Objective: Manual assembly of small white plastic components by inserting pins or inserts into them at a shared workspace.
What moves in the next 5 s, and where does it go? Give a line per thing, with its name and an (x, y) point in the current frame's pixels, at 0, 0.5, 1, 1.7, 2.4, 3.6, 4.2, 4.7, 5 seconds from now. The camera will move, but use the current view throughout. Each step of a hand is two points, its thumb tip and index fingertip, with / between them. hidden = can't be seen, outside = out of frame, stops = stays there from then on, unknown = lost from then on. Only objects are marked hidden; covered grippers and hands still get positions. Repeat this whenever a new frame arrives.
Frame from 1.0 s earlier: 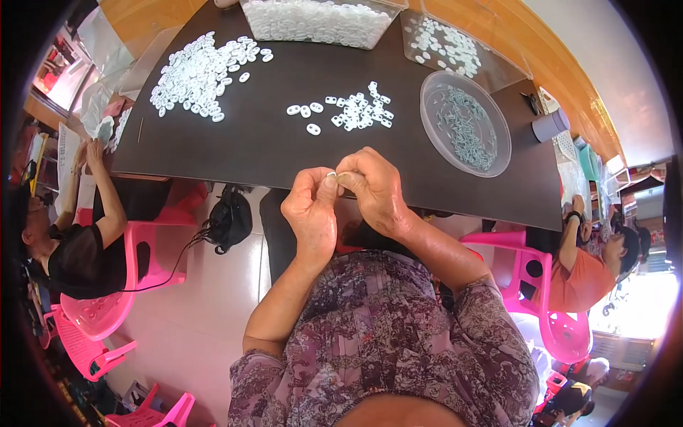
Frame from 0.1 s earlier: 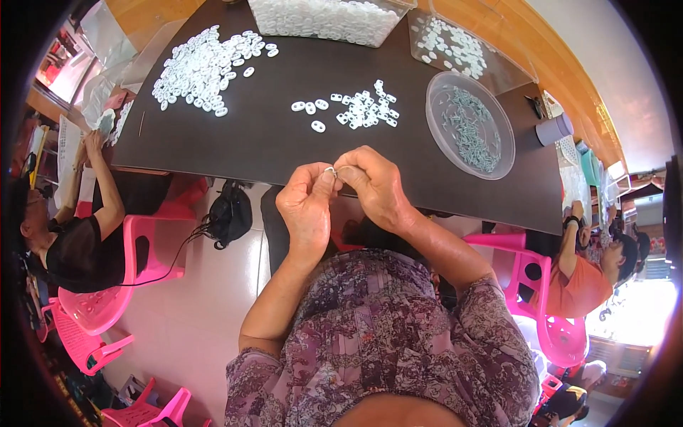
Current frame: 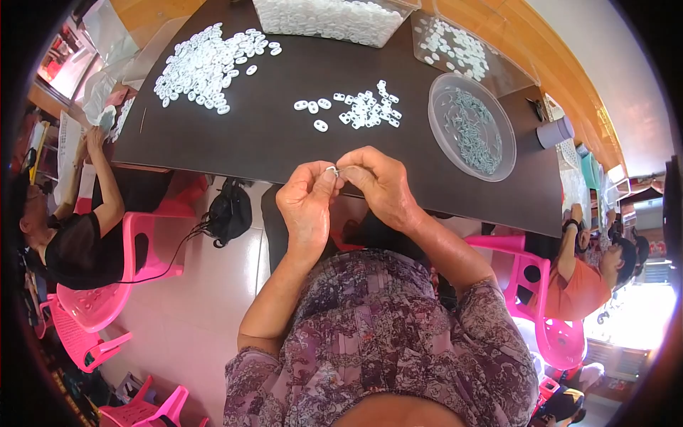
small white plastic insert with metal spring: (333, 170) (333, 171) (318, 167) (312, 164) (336, 164) (341, 170) (342, 173) (345, 174) (348, 177)
white oval two-hole plastic shell: (320, 126) (320, 126) (320, 126) (336, 142) (352, 165) (355, 160) (349, 165) (346, 168) (347, 171)
left hand: (332, 171)/(336, 169) (333, 173)/(337, 171) (315, 167)/(320, 164) (303, 159)/(309, 162) (330, 161)/(334, 163) (339, 169)/(340, 167) (340, 171)/(341, 170) (343, 173)/(340, 161) (344, 171)/(344, 163)
right hand: (349, 170)/(345, 167) (346, 170)/(345, 169) (339, 135)/(338, 129) (339, 148)/(338, 138) (354, 158)/(350, 153) (360, 157)/(354, 151) (357, 163)/(349, 157) (357, 167)/(349, 161) (357, 169)/(352, 161)

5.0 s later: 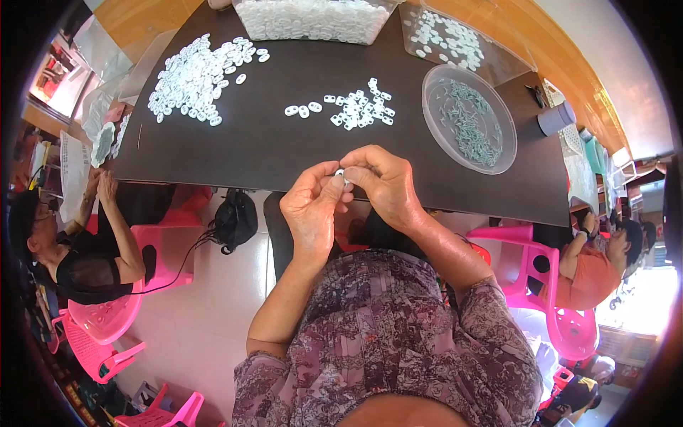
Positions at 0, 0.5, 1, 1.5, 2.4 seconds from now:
white oval two-hole plastic shell: (340, 174) (343, 173) (346, 175) (343, 181) (340, 191)
left hand: (338, 175)/(337, 166) (330, 172)/(332, 165) (337, 176)/(336, 163) (332, 186)/(335, 175) (328, 196)/(331, 186)
right hand: (351, 172)/(345, 163) (350, 183)/(345, 162) (348, 188)/(349, 167) (344, 192)/(348, 171) (336, 201)/(346, 182)

